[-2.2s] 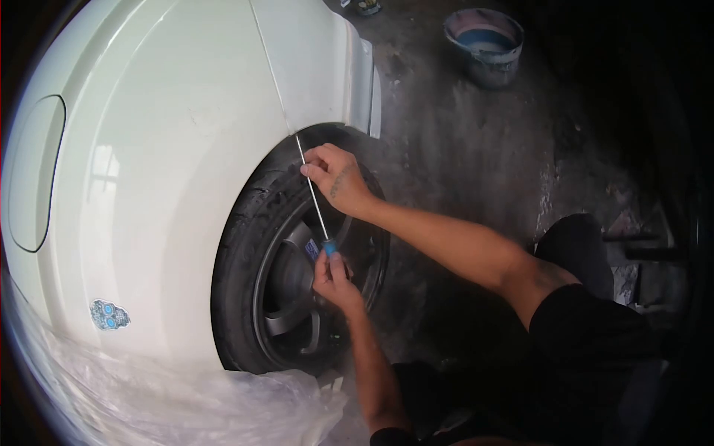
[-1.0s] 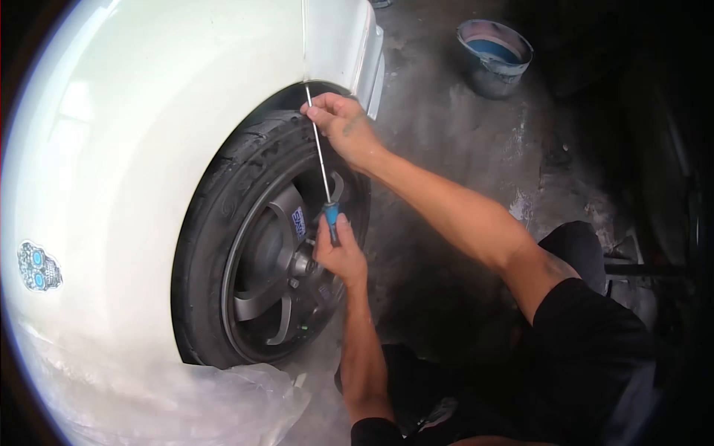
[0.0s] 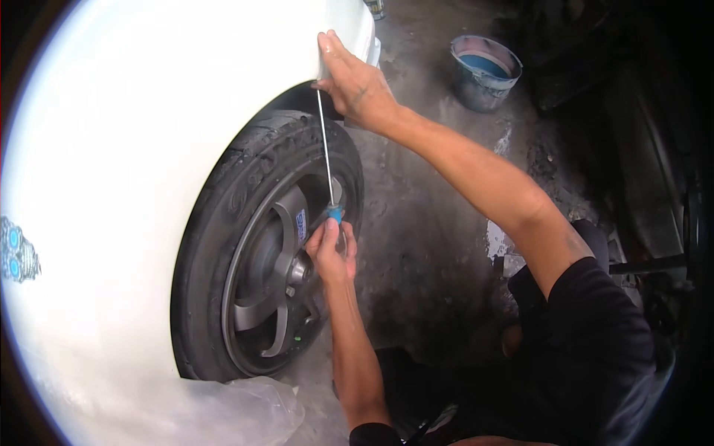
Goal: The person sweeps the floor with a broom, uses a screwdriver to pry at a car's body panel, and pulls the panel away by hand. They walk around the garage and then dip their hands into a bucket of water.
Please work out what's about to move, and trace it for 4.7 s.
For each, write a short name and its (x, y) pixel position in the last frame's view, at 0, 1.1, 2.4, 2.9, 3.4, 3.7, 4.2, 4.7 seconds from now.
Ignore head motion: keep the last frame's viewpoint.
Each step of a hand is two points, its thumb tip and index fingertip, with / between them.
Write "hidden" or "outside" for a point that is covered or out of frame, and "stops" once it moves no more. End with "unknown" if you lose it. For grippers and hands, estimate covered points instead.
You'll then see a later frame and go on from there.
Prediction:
left hand: (325, 216)/(337, 210) (342, 219)/(345, 218) (333, 217)/(322, 213) (337, 217)/(345, 221) (339, 211)/(353, 216) (334, 213)/(337, 214) (335, 217)/(347, 223) (339, 214)/(337, 211)
right hand: (319, 78)/(324, 34) (318, 114)/(317, 118) (312, 107)/(305, 113) (311, 107)/(306, 111) (313, 103)/(307, 111) stops

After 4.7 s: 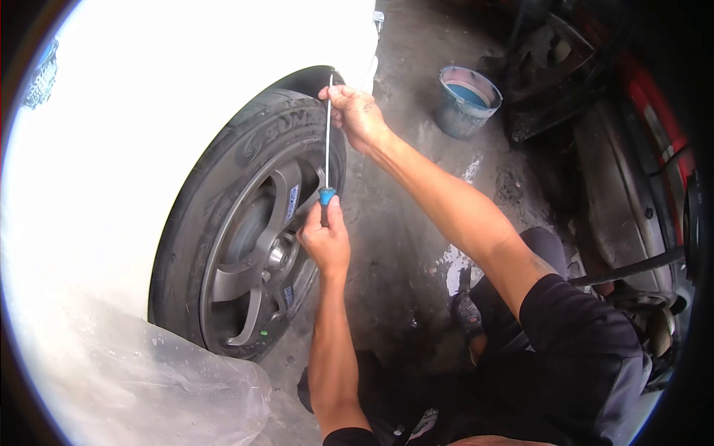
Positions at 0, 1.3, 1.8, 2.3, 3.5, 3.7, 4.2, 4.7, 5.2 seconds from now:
long screwdriver with blue handle: (327, 158) (335, 255) (332, 221) (327, 218) (339, 176) (340, 170) (332, 168) (337, 168) (340, 167)
left hand: (332, 196)/(328, 195) (328, 273)/(318, 285) (326, 255)/(329, 270) (322, 252)/(328, 264) (341, 212)/(349, 214) (342, 204)/(350, 208) (337, 201)/(321, 201) (342, 206)/(330, 199) (342, 207)/(346, 197)
right hand: (328, 85)/(320, 93) (377, 261)/(378, 260) (366, 132)/(360, 124) (359, 124)/(351, 125) (341, 92)/(331, 95) (342, 89)/(332, 90) (335, 109)/(333, 113) (336, 105)/(334, 110) (336, 103)/(333, 107)

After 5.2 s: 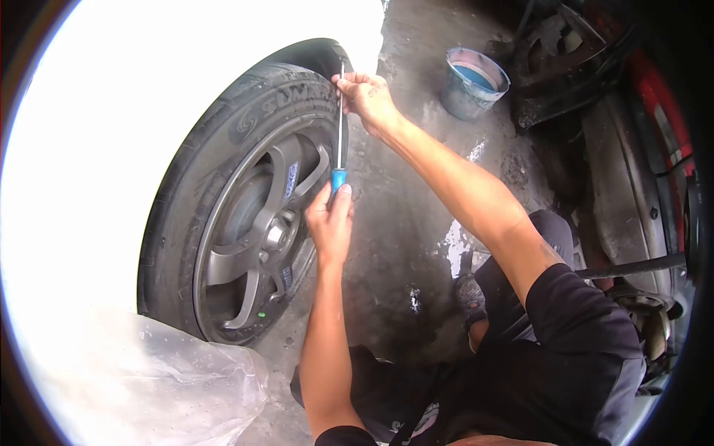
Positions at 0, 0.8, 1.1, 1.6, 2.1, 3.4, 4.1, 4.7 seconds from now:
left hand: (342, 184)/(346, 174) (335, 179)/(329, 170) (334, 182)/(338, 178) (332, 185)/(341, 175) (334, 185)/(353, 175) (333, 177)/(335, 167) (318, 180)/(345, 175) (307, 180)/(334, 175)
right hand: (338, 77)/(335, 81) (336, 72)/(336, 75) (339, 72)/(335, 73) (341, 68)/(336, 70) (342, 66)/(336, 69) (340, 72)/(335, 75) (344, 67)/(340, 73) (346, 66)/(340, 73)

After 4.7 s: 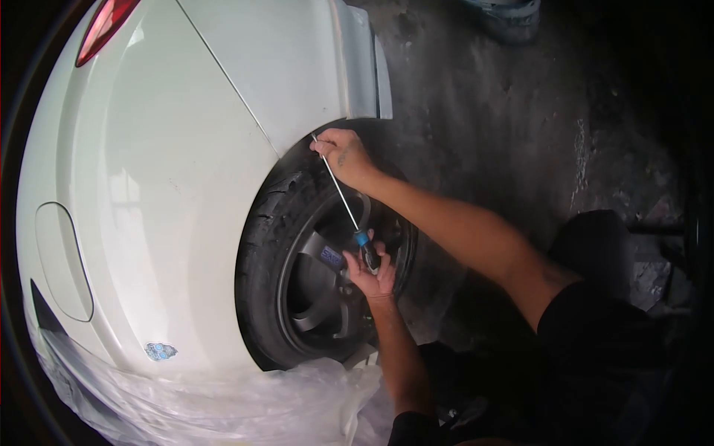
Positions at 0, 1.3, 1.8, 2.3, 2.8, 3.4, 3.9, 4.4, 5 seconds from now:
long screwdriver with blue handle: (347, 209) (354, 206) (350, 209) (350, 207) (351, 209) (353, 202) (355, 194) stops
left hand: (344, 246)/(367, 229) (358, 239)/(378, 224) (354, 238)/(376, 227) (342, 243)/(363, 228) (344, 243)/(366, 224) (374, 225)/(377, 223) (358, 211)/(367, 206) (356, 189)/(364, 190) (353, 185)/(359, 188)
right hand: (315, 141)/(318, 145) (314, 141)/(309, 143) (311, 139)/(307, 146) (309, 139)/(309, 146) (309, 139)/(306, 149) (378, 223)/(378, 208) (377, 236)/(377, 215) (377, 225)/(371, 225) (383, 216)/(376, 222)

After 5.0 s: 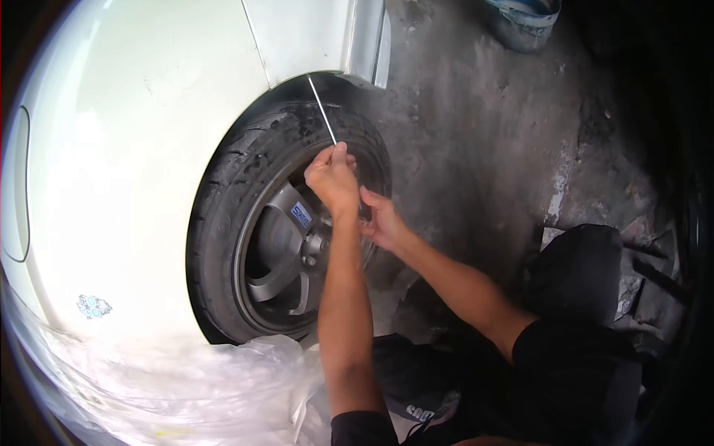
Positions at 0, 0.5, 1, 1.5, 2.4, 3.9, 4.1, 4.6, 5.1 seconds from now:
left hand: (339, 140)/(346, 144) (343, 137)/(347, 143) (344, 141)/(349, 143) (343, 148)/(348, 151) (338, 150)/(325, 152) (333, 143)/(334, 150) (333, 148)/(339, 153) (337, 156)/(345, 161) (340, 152)/(343, 157)
right hand: (365, 179)/(356, 186) (368, 186)/(355, 192) (367, 188)/(355, 198) (367, 193)/(357, 204) (361, 195)/(352, 203) (356, 199)/(347, 194) (354, 186)/(341, 193) (348, 200)/(335, 211) (348, 188)/(337, 207)

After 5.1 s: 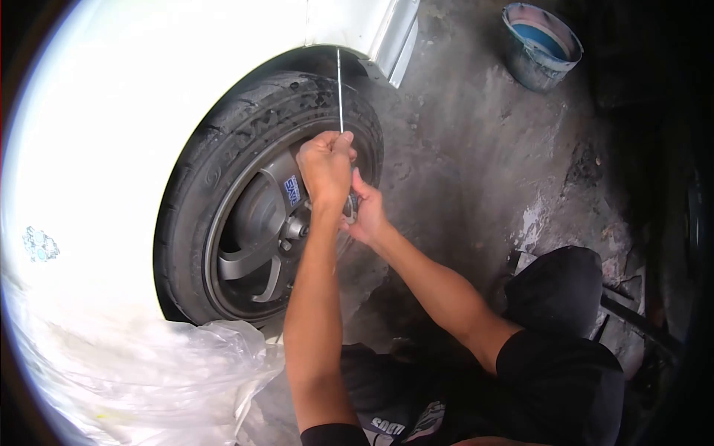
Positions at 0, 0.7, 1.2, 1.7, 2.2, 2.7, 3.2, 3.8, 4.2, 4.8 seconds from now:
long screwdriver with blue handle: (343, 136) (342, 129) (346, 133) (377, 150) (382, 147) (386, 148) (392, 146) (404, 136) (434, 184) hidden
left hand: (350, 133)/(351, 140) (346, 125)/(347, 130) (365, 98)/(351, 62) (364, 79)/(356, 45) (372, 85)/(361, 45) (346, 38)/(356, 58) (369, 46)/(371, 64) (402, 80)/(404, 96) (384, 216)/(386, 221) outside/(411, 419)
right hand: (349, 172)/(334, 189) (343, 174)/(334, 174) (355, 162)/(343, 175) (377, 179)/(372, 191) (380, 174)/(375, 185) (383, 172)/(377, 183) (390, 171)/(384, 181) (398, 160)/(393, 169) (425, 202)/(420, 211) unknown

